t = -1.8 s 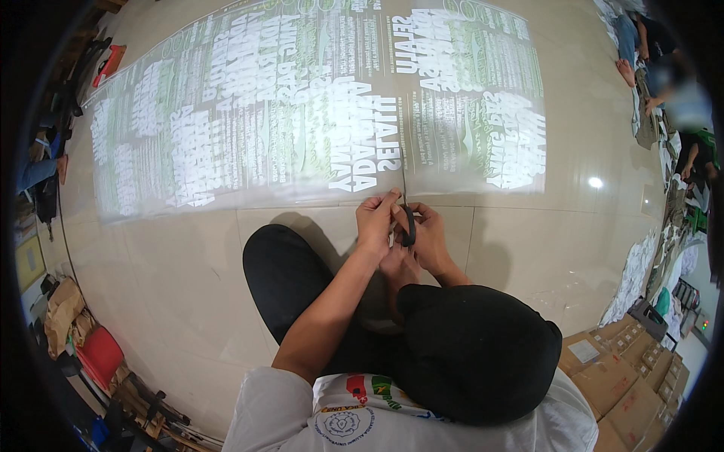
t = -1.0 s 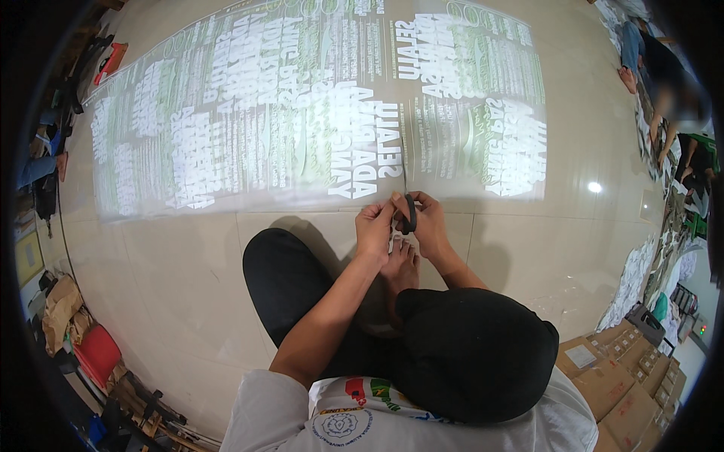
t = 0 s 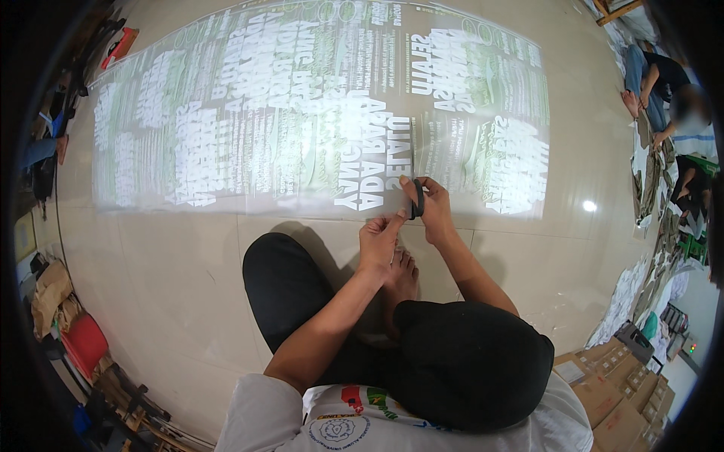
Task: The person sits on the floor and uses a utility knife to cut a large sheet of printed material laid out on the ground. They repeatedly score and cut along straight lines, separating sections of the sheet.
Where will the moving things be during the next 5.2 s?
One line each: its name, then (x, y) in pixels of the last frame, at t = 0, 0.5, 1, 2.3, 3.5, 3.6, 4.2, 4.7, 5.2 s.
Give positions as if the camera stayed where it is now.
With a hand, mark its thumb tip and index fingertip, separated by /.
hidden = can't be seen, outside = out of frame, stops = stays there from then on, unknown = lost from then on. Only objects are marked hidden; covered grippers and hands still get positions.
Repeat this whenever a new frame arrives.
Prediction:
black-handled scissors: (415, 179) (415, 166) (416, 159) (416, 119) (416, 97) (416, 94) (417, 80) (419, 68) (417, 55)
translucent printed film sheet: (333, 115) (333, 117) (335, 116) (333, 114) (334, 104) stops
left hand: (401, 211)/(402, 218) (402, 213)/(403, 220) (403, 213)/(403, 220) (402, 216)/(403, 225) (400, 216)/(395, 231) (400, 216)/(395, 232) (400, 219)/(401, 229) (400, 219)/(401, 228) (400, 222)/(400, 233)
right hand: (404, 179)/(408, 187) (404, 166)/(408, 175) (404, 159)/(407, 168) (405, 118)/(408, 130) (402, 94)/(408, 108) (402, 93)/(407, 108) (403, 79)/(408, 93) (404, 66)/(411, 82) (405, 52)/(413, 67)

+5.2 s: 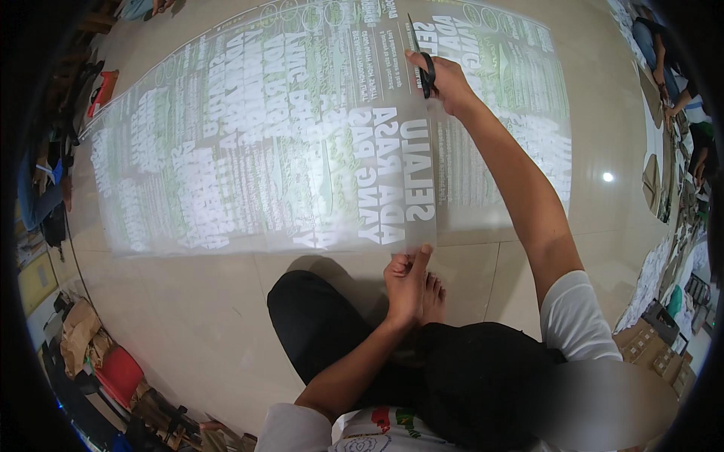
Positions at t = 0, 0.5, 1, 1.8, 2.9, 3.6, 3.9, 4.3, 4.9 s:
black-handled scissors: (422, 56) (421, 37) (416, 20) outside (488, 93) (579, 145) (578, 149) (563, 172) (429, 207)
translucent printed film sheet: (336, 122) (341, 121) (342, 119) (334, 122) (398, 83) (492, 105) (486, 106) (480, 109) (492, 105)
left hand: (425, 248)/(426, 259) (427, 248)/(424, 262) (429, 251)/(424, 265) (428, 257)/(425, 271) (382, 221)/(394, 218) (449, 203)/(430, 187) (445, 198)/(429, 180) (409, 217)/(383, 207) (359, 230)/(335, 233)
right hand: (407, 55)/(418, 71) (405, 35)/(418, 50) (397, 15)/(411, 30) outside/(400, 0) (472, 112)/(483, 95) (565, 151)/(571, 144) (563, 152)/(571, 147) (548, 175)/(562, 172) (427, 229)/(446, 201)

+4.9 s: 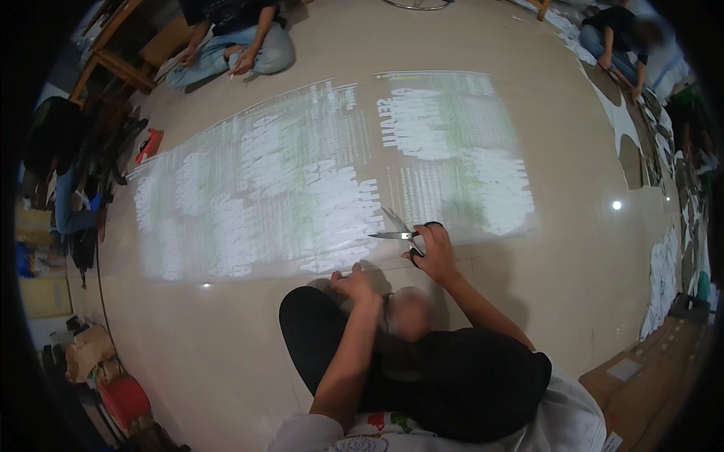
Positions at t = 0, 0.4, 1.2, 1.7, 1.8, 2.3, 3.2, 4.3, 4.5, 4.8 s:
black-handled scissors: (407, 235) (421, 234) (415, 239) (416, 237) (412, 233) (377, 156) (502, 154) (532, 165) stops
long translucent printed film sheet: (258, 186) (258, 186) (257, 194) (227, 211) (225, 215) (234, 195) (296, 177) (272, 187) (265, 200) (269, 196)
left hand: (357, 265)/(339, 270) (354, 264)/(341, 267) (357, 259)/(352, 257) (346, 237)/(351, 240) (345, 237)/(350, 239) (348, 231)/(354, 234) (342, 246)/(344, 239) (376, 239)/(382, 241) (376, 241)/(383, 242) (383, 241)/(387, 242)
right hand: (409, 254)/(419, 228) (426, 250)/(431, 227) (412, 254)/(422, 239) (407, 249)/(417, 236) (403, 245)/(411, 235) (360, 167)/(367, 162) (484, 167)/(492, 156) (517, 174)/(523, 167) stops

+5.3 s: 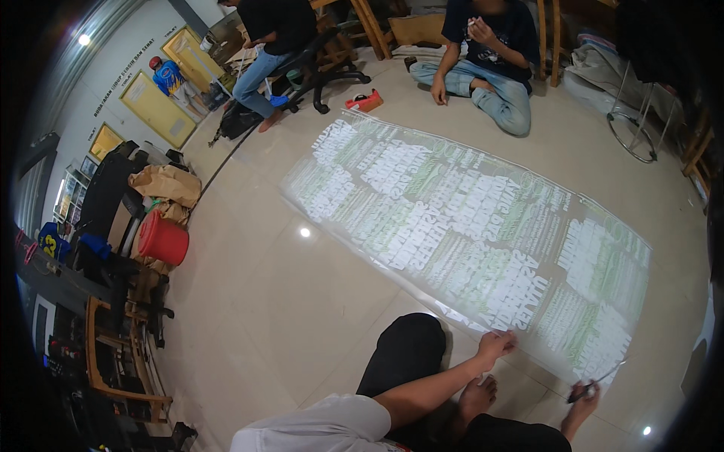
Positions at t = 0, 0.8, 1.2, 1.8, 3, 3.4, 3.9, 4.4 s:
black-handled scissors: (593, 385) (499, 379) (503, 366) (505, 361) (509, 357) (508, 356) (516, 350) (522, 342)
long translucent printed film sheet: (466, 235) (510, 248) (514, 247) (514, 249) (511, 247) stops
right hand: (584, 383)/(591, 379) (492, 380)/(492, 381) (497, 362)/(497, 365) (499, 358)/(497, 362) (502, 355)/(499, 361) (504, 352)/(500, 359) (511, 344)/(506, 353) (517, 335)/(512, 346)

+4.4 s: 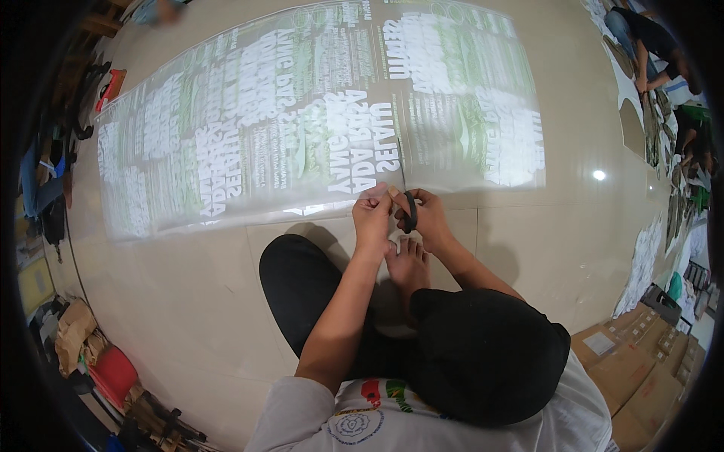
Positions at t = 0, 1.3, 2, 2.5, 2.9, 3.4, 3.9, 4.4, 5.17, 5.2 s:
black-handled scissors: (406, 193) (407, 176) (404, 148) (401, 132) (398, 117) (397, 114) (397, 103) (395, 90) (394, 70) (393, 68)
left hand: (390, 191)/(384, 185) (388, 185)/(396, 194) (392, 187)/(398, 196) (392, 187)/(399, 198) (392, 190)/(398, 200) stops
right hand: (393, 192)/(400, 202) (393, 176)/(401, 186) (390, 149)/(398, 160) (387, 133)/(395, 143) (384, 117)/(392, 128) (383, 113)/(391, 125) (382, 102)/(391, 114) (381, 91)/(390, 103) (379, 68)/(390, 81) (379, 67)/(390, 80)

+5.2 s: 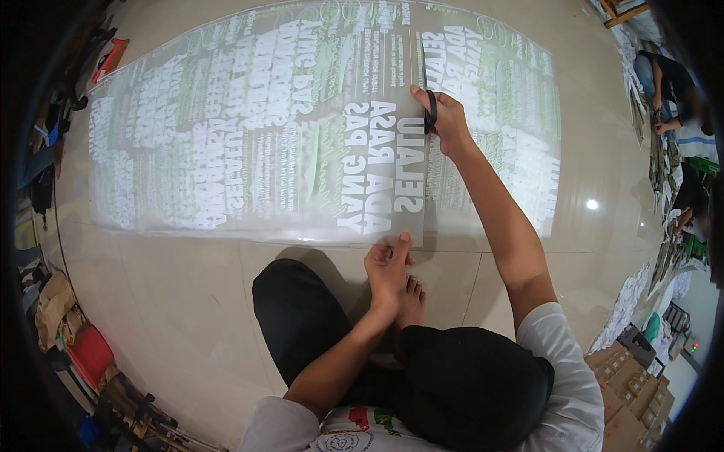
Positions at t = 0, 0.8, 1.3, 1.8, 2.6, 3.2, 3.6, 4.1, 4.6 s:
black-handled scissors: (429, 92) (429, 52) (431, 37) (429, 22) (453, 77) (463, 92) (566, 137) (567, 153) (415, 269)
long translucent printed film sheet: (320, 122) (320, 121) (322, 119) (322, 119) (312, 124) (293, 116) (397, 105) (410, 110) (411, 112)
left hand: (406, 235)/(408, 245) (404, 241)/(406, 257) (402, 242)/(406, 253) (403, 245)/(406, 257) (403, 239)/(407, 250) (333, 208)/(348, 199) (339, 201)/(346, 195) (390, 210)/(395, 210) (379, 196)/(382, 190)
right hand: (415, 88)/(421, 103) (412, 48)/(421, 64) (413, 26)/(420, 41) (413, 9)/(419, 23) (438, 82)/(450, 86) (443, 106)/(456, 97) (545, 140)/(555, 135) (551, 156)/(562, 156) (430, 275)/(429, 258)

